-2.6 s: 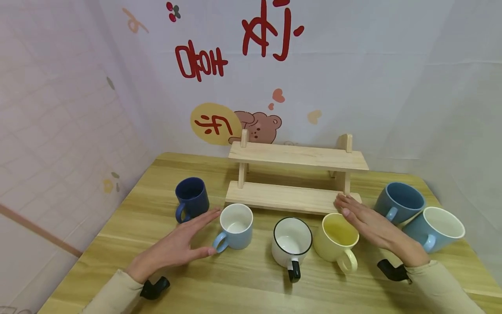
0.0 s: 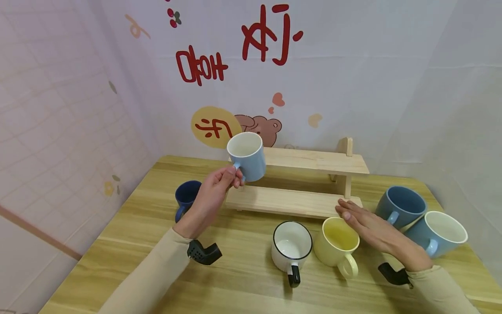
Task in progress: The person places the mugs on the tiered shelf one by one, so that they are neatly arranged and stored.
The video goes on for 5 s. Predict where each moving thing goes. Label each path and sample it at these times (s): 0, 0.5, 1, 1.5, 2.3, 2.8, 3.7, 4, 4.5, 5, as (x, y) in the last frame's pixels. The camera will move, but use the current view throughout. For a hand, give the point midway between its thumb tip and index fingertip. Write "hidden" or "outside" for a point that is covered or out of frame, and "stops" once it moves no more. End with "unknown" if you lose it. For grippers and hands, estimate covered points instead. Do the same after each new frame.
small light blue mug with white interior: (247, 157) (256, 141) (260, 140) stops
left hand: (237, 175) (252, 153) (259, 150) (264, 150) (251, 154) (255, 199) (279, 274) (287, 283) (291, 284) (270, 269)

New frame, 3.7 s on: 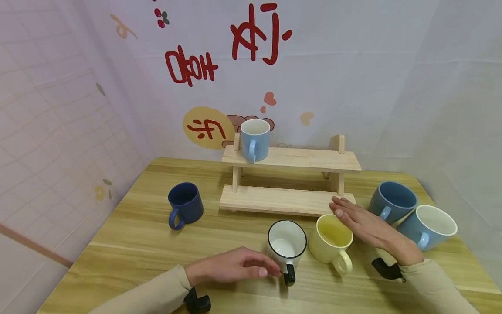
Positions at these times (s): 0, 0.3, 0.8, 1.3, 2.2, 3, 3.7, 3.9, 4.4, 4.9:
white mug with black rim and handle: (286, 245) (286, 245) (286, 246) (280, 246) (275, 216) (298, 164) (297, 138) (296, 137) (290, 138) (289, 139)
left hand: (274, 273) (282, 282) (286, 283) (266, 269) (258, 235) (286, 182) (297, 151) stops

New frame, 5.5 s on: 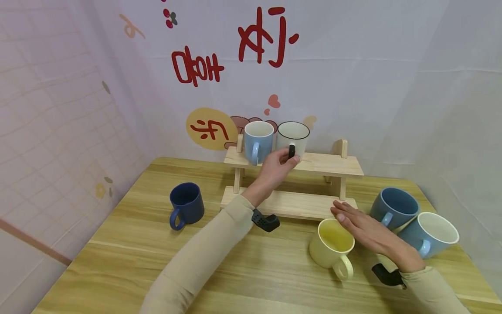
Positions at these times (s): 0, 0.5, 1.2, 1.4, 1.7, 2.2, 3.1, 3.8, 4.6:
yellow mug: (332, 243) (332, 243) (332, 243) (332, 243) (332, 243) (332, 243) (332, 243) (332, 243) (341, 204)
left hand: (299, 155) (280, 179) (251, 211) (246, 213) unknown
right hand: (336, 214) (336, 215) (336, 215) (336, 214) (342, 211) (362, 222) (357, 262) (344, 270) (361, 234)

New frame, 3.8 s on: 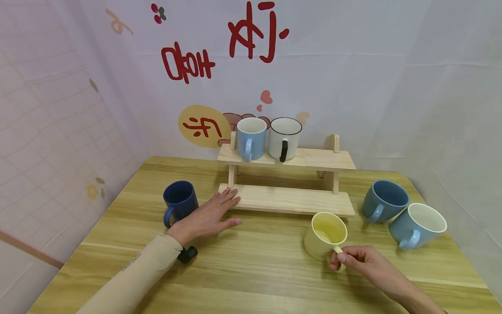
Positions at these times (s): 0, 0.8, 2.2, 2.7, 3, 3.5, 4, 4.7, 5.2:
yellow mug: (325, 236) (334, 198) (322, 143) stops
right hand: (338, 263) (353, 226) (324, 152) (321, 150) (331, 156) (330, 201) (325, 215) stops

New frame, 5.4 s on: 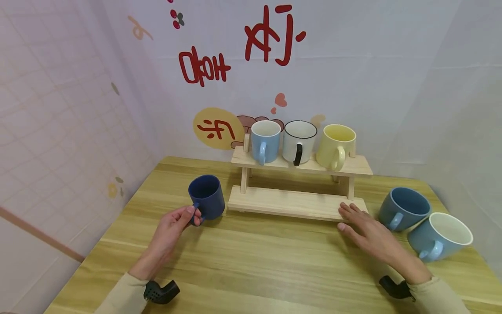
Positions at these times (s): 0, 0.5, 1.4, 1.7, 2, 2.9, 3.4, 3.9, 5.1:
navy blue mug: (206, 197) (230, 191) (253, 190) (258, 189) stops
left hand: (195, 214) (218, 210) (248, 208) (255, 206) (256, 206) (259, 201) (245, 202) (238, 205) (238, 211)

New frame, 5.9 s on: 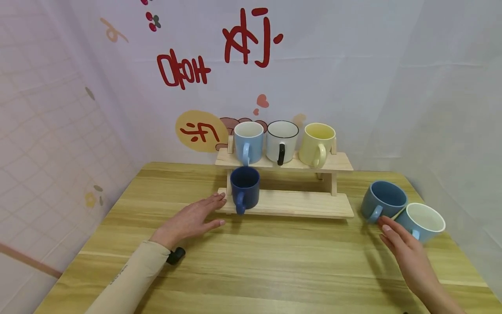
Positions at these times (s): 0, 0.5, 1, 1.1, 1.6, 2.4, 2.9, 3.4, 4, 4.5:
wide slate blue mug: (384, 201) (383, 201) (383, 201) (383, 201) (386, 193) (367, 185) (336, 189) (307, 193) (284, 193) (281, 189)
right hand: (386, 223) (378, 212) (370, 211) (372, 212) (380, 206) (366, 207) (338, 212) (308, 216) (285, 214) (277, 209)

